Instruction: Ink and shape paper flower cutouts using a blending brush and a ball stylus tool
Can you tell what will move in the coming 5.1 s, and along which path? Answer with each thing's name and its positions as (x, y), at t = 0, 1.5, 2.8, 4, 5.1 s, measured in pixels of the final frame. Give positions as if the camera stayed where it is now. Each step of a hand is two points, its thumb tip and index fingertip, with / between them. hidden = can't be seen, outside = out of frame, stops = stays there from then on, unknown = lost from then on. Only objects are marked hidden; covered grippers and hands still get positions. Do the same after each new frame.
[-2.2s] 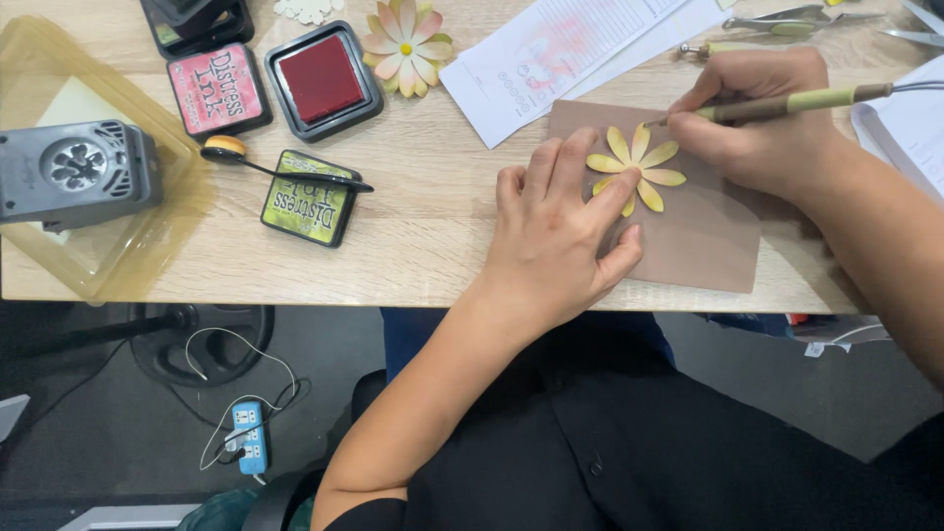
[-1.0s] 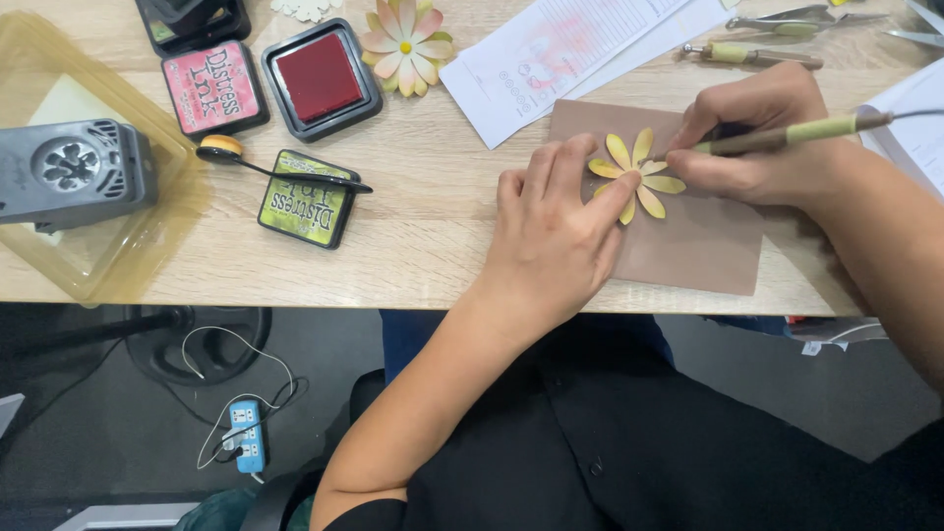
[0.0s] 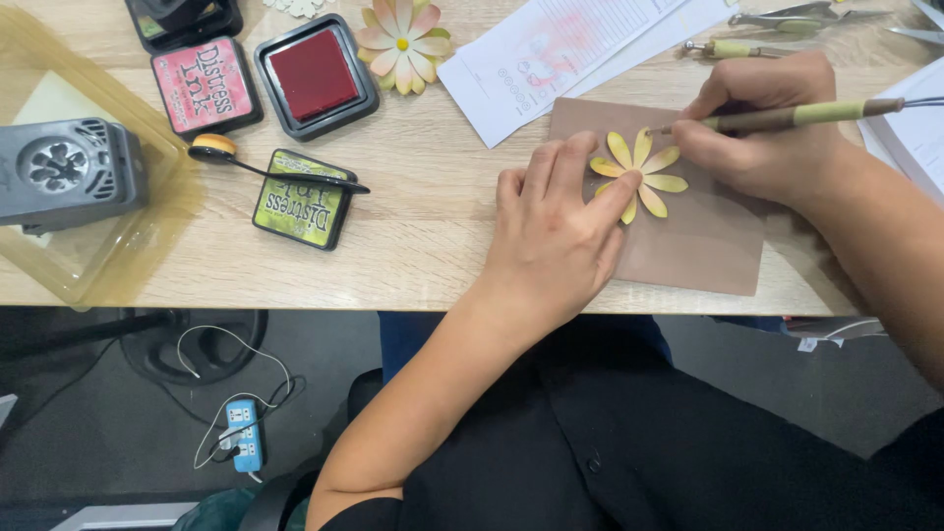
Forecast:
brown and green stylus tool with loop end: (808, 114) (807, 105) (804, 126) (832, 86) (815, 108)
left hand: (613, 223)/(632, 176) (620, 215)/(634, 179) (618, 217)/(632, 178) (621, 215)/(636, 179) (626, 201)/(617, 199)
right hand: (682, 119)/(694, 129) (682, 118)/(690, 128) (664, 145)/(684, 153) (682, 117)/(701, 118) (682, 147)/(700, 153)

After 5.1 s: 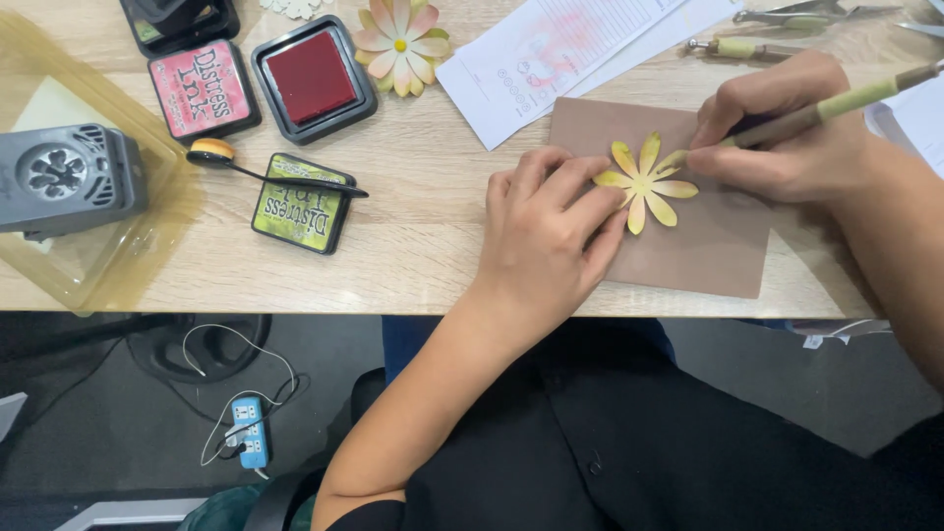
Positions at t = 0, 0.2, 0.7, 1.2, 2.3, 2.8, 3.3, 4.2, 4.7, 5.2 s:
brown and green stylus tool with loop end: (819, 112) (819, 121) (821, 123) (821, 133) (813, 143) (804, 136) (796, 123) (792, 123) (868, 36) (831, 47)
left hand: (625, 208)/(616, 206) (623, 208)/(614, 208) (624, 207)/(614, 208) (622, 206)/(611, 210) (623, 205)/(613, 208) (623, 211)/(617, 210) (617, 216)/(617, 203) (618, 209)/(607, 216) (620, 219)/(598, 195) (632, 220)/(645, 200)
right hand: (683, 151)/(701, 158) (683, 156)/(716, 169) (685, 156)/(715, 171) (692, 177)/(728, 191) (683, 198)/(726, 204) (676, 206)/(685, 200) (664, 189)/(675, 179) (652, 169)/(676, 169) (740, 62)/(748, 64) (774, 73)/(788, 63)

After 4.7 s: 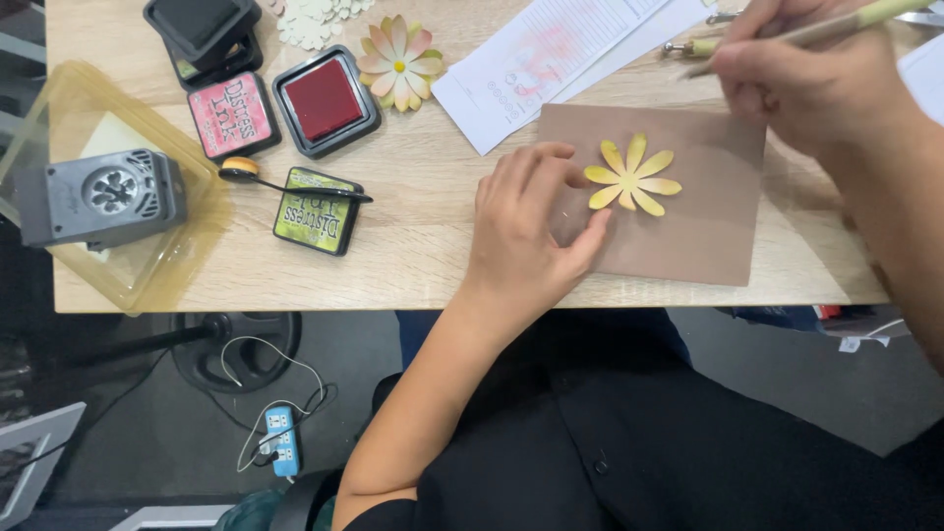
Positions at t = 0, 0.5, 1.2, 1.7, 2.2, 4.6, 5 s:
yellow paper flower cutout: (628, 180) (630, 179) (633, 181) (618, 182) (622, 184) (645, 161) (614, 68)
brown and green stylus tool with loop end: (833, 27) (806, 37) (757, 55) (687, 157) (695, 124) (882, 71) (882, 71)
left hand: (602, 211)/(579, 188) (614, 211)/(624, 191) (609, 213)/(611, 194) (604, 210)/(610, 192) (608, 206)/(611, 199) (638, 153)/(630, 148) (633, 69)/(624, 46)
right hand: (715, 60)/(722, 61) (757, 68)/(772, 58) (655, 152)/(661, 137) (619, 199)/(635, 179) (617, 193)/(634, 170) outside outside

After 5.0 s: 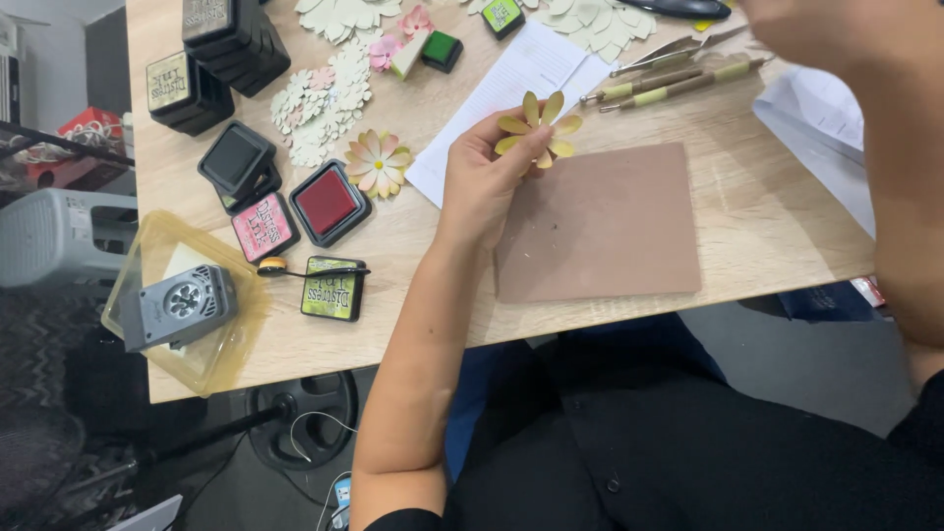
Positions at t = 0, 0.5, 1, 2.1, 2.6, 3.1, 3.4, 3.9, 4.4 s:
yellow paper flower cutout: (538, 131) (530, 134) (534, 135) (490, 116) (496, 118) (493, 117) (497, 119) (498, 125) (519, 135)
metal tweezers: (667, 55) (654, 50) (689, 43) (558, 96) (554, 99) (556, 79) (557, 67) (558, 72) (559, 77)
left hand: (550, 130)/(545, 112) (536, 123)/(538, 134) (544, 125)/(543, 133) (494, 103)/(489, 95) (499, 106)/(493, 100) (496, 105)/(488, 95) (500, 107)/(484, 84) (504, 111)/(495, 102) (529, 126)/(523, 115)
right hand: (681, 30)/(703, 23) (660, 55)/(656, 44) (722, 29)/(713, 16) (568, 106)/(528, 90) (560, 106)/(516, 88) (566, 85)/(503, 93) (568, 74)/(532, 30) (565, 88)/(507, 102) (571, 84)/(530, 45)

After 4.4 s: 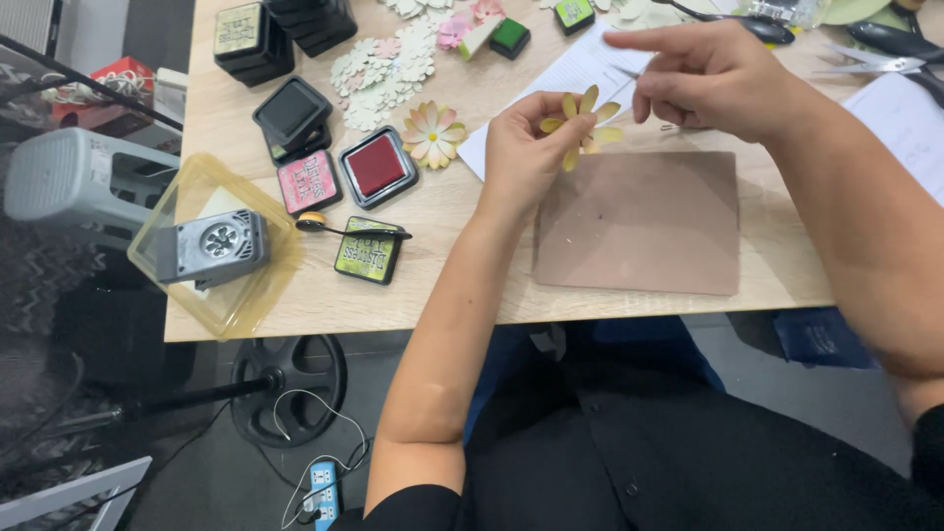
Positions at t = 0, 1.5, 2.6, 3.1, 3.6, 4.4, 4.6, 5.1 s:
yellow paper flower cutout: (581, 124) (592, 138) (601, 142) (593, 141) (605, 153) (601, 155) (595, 138) (588, 131)
metal tweezers: (630, 74) (646, 108) (656, 128) hidden hidden (635, 113) (634, 105) (632, 95)
left hand: (594, 116)/(588, 106) (607, 133)/(596, 134) (617, 134)/(611, 145) (610, 132)/(598, 146) (624, 151)/(609, 144) (618, 153)/(595, 157) (609, 124)/(598, 142) (595, 119)/(581, 142)
right hand: (639, 83)/(605, 41) (642, 113)/(602, 98) (626, 106)/(694, 139) (610, 111)/(690, 126) (651, 55)/(699, 110) (636, 116)/(606, 121) (642, 100)/(616, 113) (624, 98)/(609, 91)

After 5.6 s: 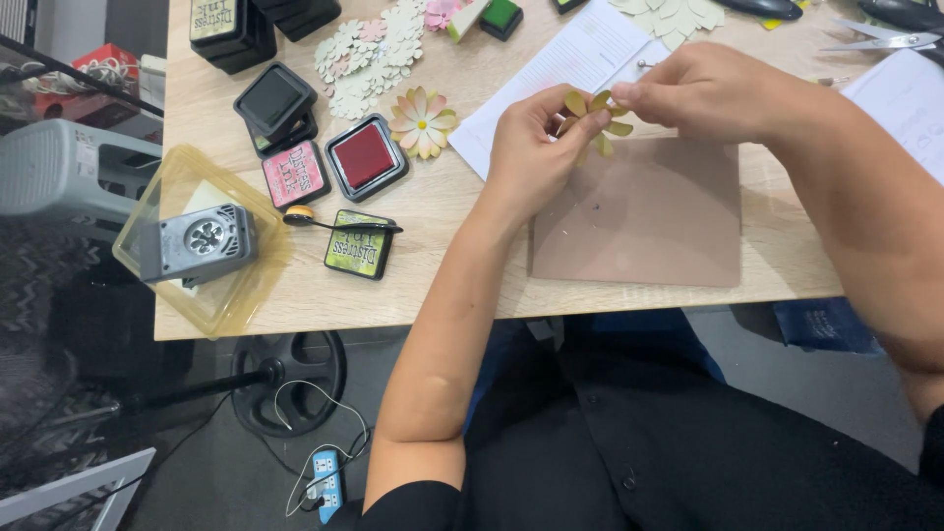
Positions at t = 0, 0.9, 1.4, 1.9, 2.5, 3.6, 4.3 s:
yellow paper flower cutout: (593, 118) (590, 121) (584, 118) (570, 113) (573, 113) (570, 111) (590, 123)
left hand: (608, 112)/(593, 131) (605, 114)/(589, 123) (598, 107)/(589, 120) (586, 100)/(566, 128) (589, 101)/(551, 141) (577, 96)/(559, 123) (596, 104)/(589, 112)
right hand: (610, 91)/(690, 105) (612, 81)/(651, 108) (621, 88)/(589, 97) (635, 66)/(574, 56) (639, 57)/(579, 80) (637, 61)/(568, 66) (623, 76)/(585, 85)

